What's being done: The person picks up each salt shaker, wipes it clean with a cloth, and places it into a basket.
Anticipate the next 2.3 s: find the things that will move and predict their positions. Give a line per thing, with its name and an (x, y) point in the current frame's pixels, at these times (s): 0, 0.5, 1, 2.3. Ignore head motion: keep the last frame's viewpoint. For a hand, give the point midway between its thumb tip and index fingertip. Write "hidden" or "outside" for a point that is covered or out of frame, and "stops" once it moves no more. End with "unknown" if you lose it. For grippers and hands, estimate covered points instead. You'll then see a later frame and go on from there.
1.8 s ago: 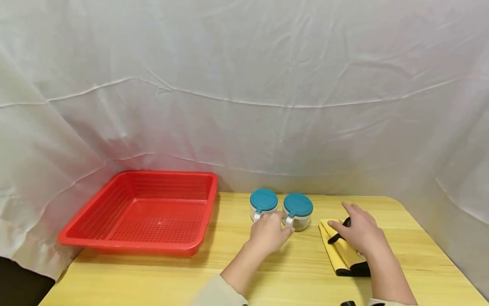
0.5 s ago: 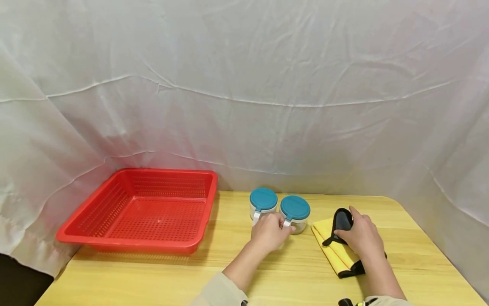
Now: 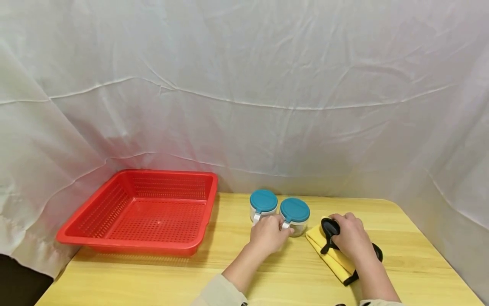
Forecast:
glass salt jar with teal lid: (294, 216) (294, 216) (293, 214) (282, 207)
yellow cloth with black trim: (339, 251) (335, 256) (336, 250) (323, 224)
left hand: (288, 231) (290, 230) (287, 224) (272, 204)
right hand: (331, 227) (316, 242) (321, 234) (326, 203)

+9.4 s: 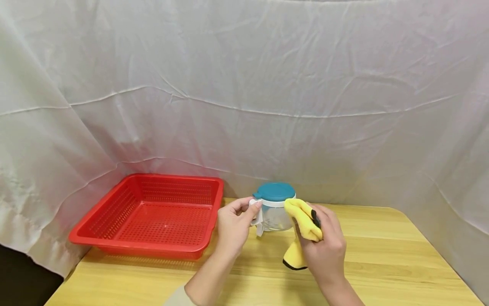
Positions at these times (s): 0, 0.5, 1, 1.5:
yellow cloth with black trim: (301, 231) (280, 244) (280, 246) (297, 234)
right hand: (301, 213) (280, 226) (276, 228) (296, 217)

